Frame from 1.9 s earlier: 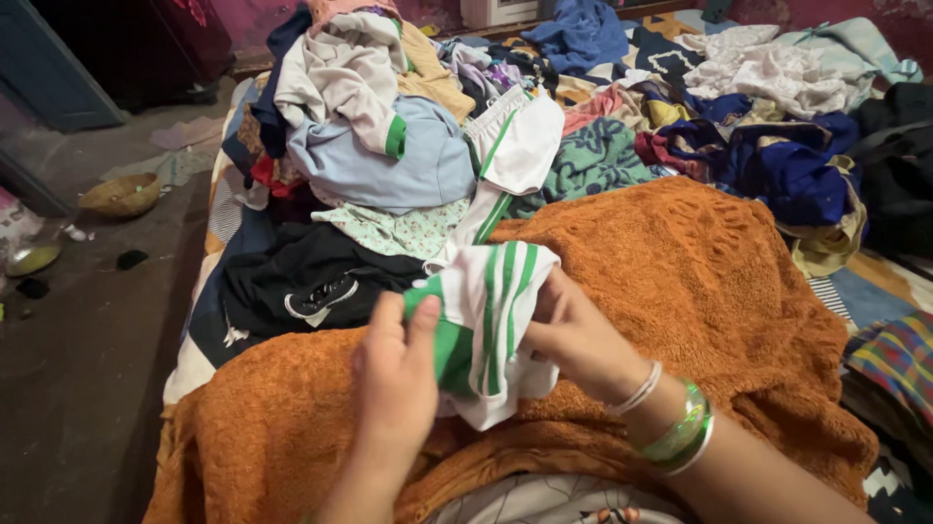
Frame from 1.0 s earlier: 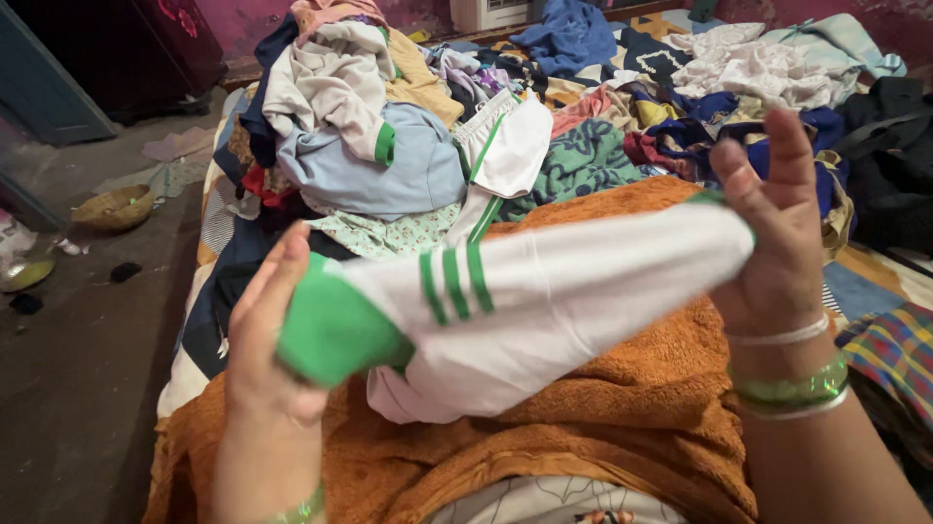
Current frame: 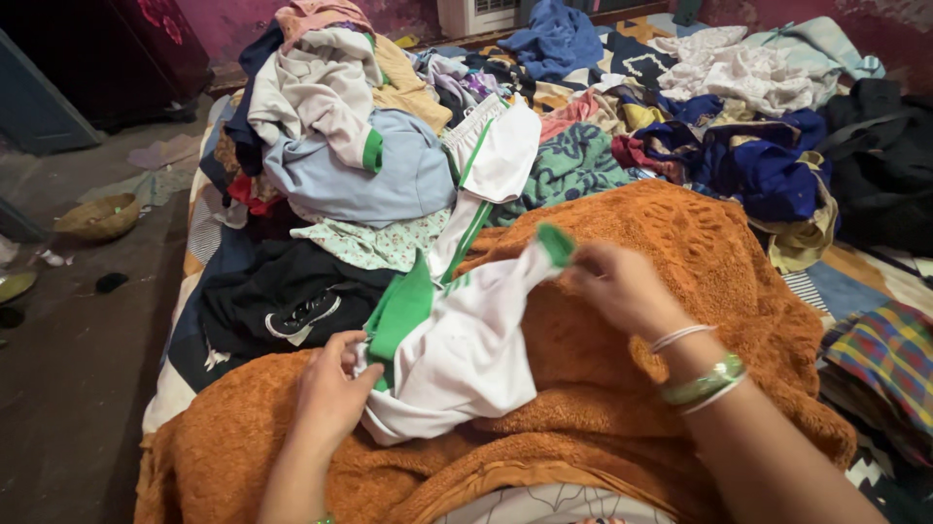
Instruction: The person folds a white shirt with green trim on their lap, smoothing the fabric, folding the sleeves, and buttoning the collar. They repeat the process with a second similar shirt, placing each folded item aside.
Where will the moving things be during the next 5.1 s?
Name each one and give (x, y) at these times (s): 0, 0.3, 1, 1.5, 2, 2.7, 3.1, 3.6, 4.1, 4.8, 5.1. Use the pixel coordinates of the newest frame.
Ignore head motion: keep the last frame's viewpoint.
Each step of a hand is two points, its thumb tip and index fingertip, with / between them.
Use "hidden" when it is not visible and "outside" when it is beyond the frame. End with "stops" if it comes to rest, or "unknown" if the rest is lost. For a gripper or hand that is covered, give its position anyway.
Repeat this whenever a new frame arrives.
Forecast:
white polo shirt with green trim: (452, 342) (503, 318) (522, 325) (490, 342) (489, 337) (487, 330) (488, 329) (468, 357) (463, 350) (448, 330) (492, 319)
left hand: (379, 368)/(359, 335) (340, 342)/(334, 329) (342, 342)/(330, 327) (348, 360)/(341, 349) (378, 367)/(375, 348) (464, 355)/(451, 330) (446, 337)/(441, 323) (457, 430)/(455, 390) (465, 364)/(456, 330) (273, 344)/(257, 322) (208, 318)/(192, 306)
right hand: (572, 278)/(575, 266) (711, 210)/(714, 207) (465, 342)/(467, 307) (471, 348)/(473, 321) (458, 379)/(458, 359) (529, 321)/(536, 324) (501, 340)/(489, 283) (439, 471)/(379, 465) (431, 461)/(386, 438) (508, 279)/(508, 216) (528, 244)/(526, 193)

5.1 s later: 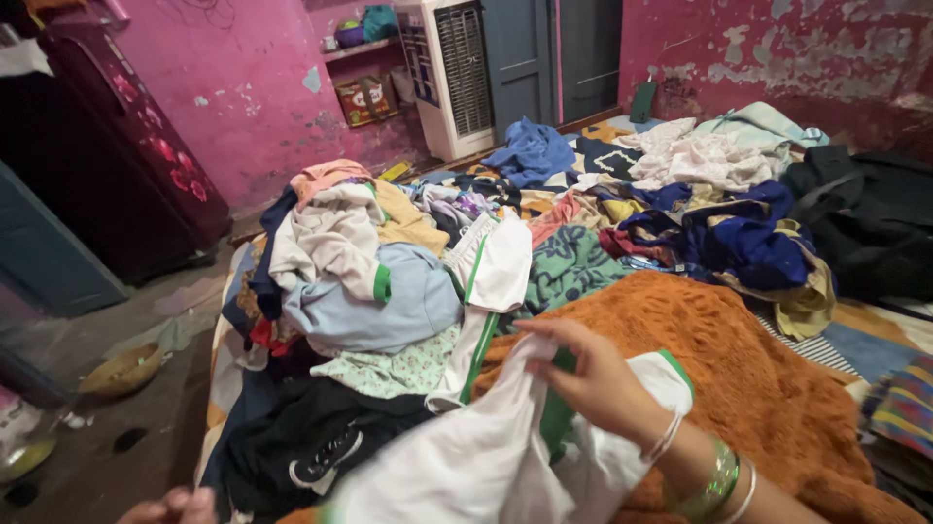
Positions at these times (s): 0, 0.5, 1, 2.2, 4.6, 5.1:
white polo shirt with green trim: (503, 451) (512, 427) (444, 490) (319, 178) (513, 498) outside
left hand: (225, 483)/(208, 471) (445, 464)/(444, 448) (235, 488)/(223, 479) (256, 343)/(253, 342) outside outside
right hand: (525, 368)/(514, 321) (498, 335)/(494, 276) (538, 450)/(528, 417) (482, 127)/(484, 130) unknown

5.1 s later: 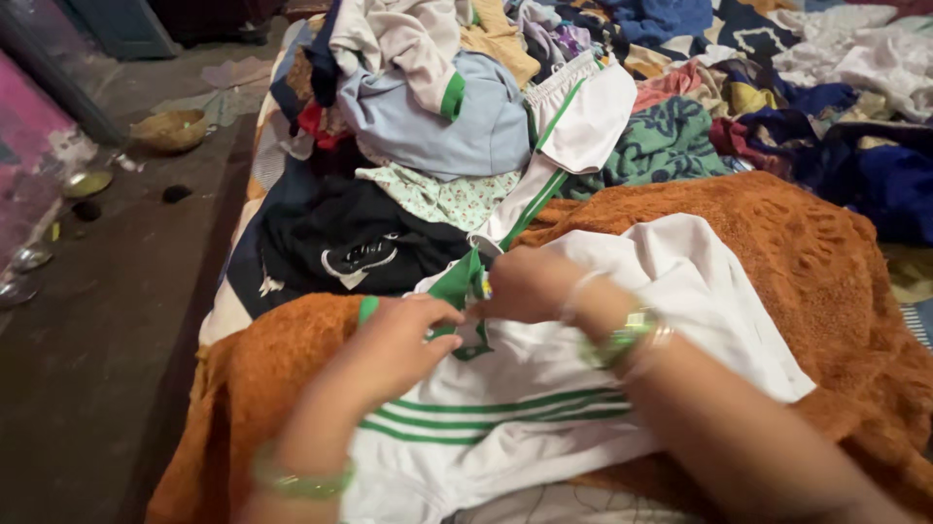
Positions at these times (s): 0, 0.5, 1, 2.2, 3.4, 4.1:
white polo shirt with green trim: (583, 371) (587, 329) (594, 331) (587, 334) stops
left hand: (449, 352)/(452, 331) (463, 358)/(461, 349) (458, 339)/(455, 333) (467, 351)/(461, 338) (472, 356)/(470, 337) (457, 341)/(459, 336)
right hand: (477, 320)/(517, 310) (464, 317)/(453, 309) (474, 331)/(467, 311) (480, 343)/(477, 343) (478, 354)/(480, 348) (478, 348)/(468, 336)

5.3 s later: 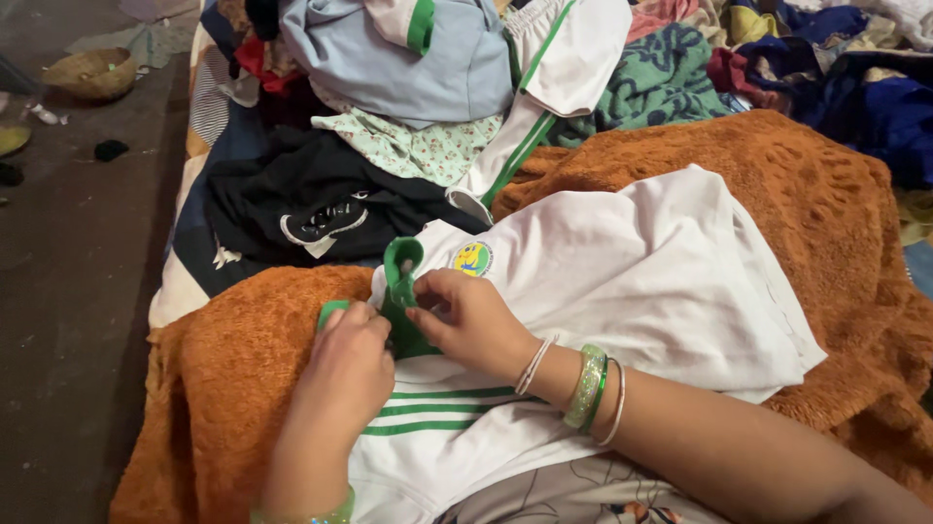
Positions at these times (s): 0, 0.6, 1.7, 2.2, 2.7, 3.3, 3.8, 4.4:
left hand: (386, 348)/(389, 332) (413, 320)/(398, 306) (420, 329)/(405, 325) (429, 335)/(419, 313) (429, 341)/(417, 311) (419, 324)/(402, 322) (420, 333)/(404, 325) (411, 330)/(399, 321)
right hand: (411, 315)/(415, 302) (422, 315)/(420, 306) (429, 321)/(420, 318) (429, 327)/(423, 321) (428, 329)/(425, 324) stops

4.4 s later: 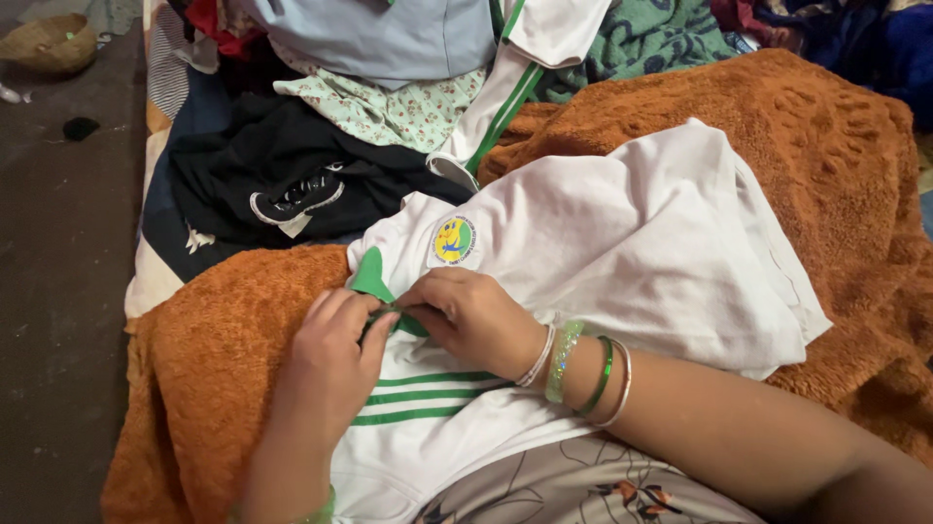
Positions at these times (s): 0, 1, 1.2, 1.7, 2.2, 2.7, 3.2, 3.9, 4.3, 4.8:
white polo shirt with green trim: (576, 284) (576, 283) (578, 278) (574, 276) (575, 273) (578, 280) (570, 285) (552, 306) (529, 324) (524, 312)
left hand: (392, 318)/(378, 308) (399, 326)/(398, 314) (394, 337)/(381, 325) (392, 332)/(386, 326) (381, 321)/(375, 311) (380, 332)/(372, 304) (205, 284)/(199, 262) (266, 330)/(241, 328) (205, 365)/(175, 399) (285, 370)/(267, 349)
right hand: (415, 320)/(405, 305) (421, 319)/(413, 318) (414, 322)/(415, 323) (417, 336)/(405, 318) (426, 337)/(420, 312) (423, 343)/(423, 321) (419, 329)/(410, 311) (351, 326)/(308, 286) (336, 274)/(305, 274) (368, 202)/(353, 192)

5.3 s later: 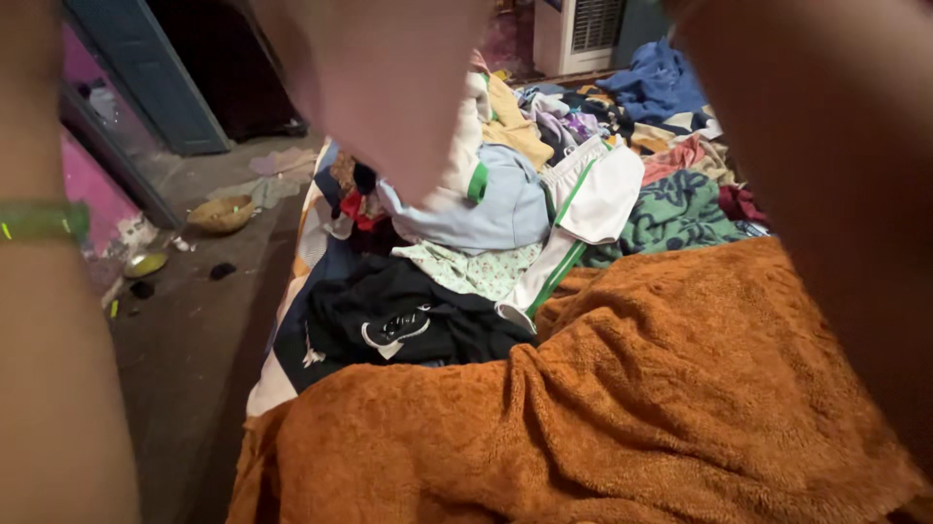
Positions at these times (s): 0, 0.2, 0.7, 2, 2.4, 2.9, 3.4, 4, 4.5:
white polo shirt with green trim: (379, 80) (371, 166) (408, 189) (546, 382) (544, 370) (541, 277) (545, 181) (553, 434) (545, 401)
left hand: (186, 146)/(174, 128) (282, 283)/(279, 282) (175, 148)/(170, 150) (356, 417)/(334, 395) (326, 388)/(333, 375) (307, 248)/(306, 233) (234, 190)/(231, 183) outside (327, 423)/(330, 399)
right hand: (567, 89)/(570, 69) (575, 195)/(572, 184) (489, 32)/(467, 20) outside/(646, 501) (731, 447)/(690, 430) (798, 118)/(755, 109) outside/(907, 68) outside (788, 320)/(754, 327)

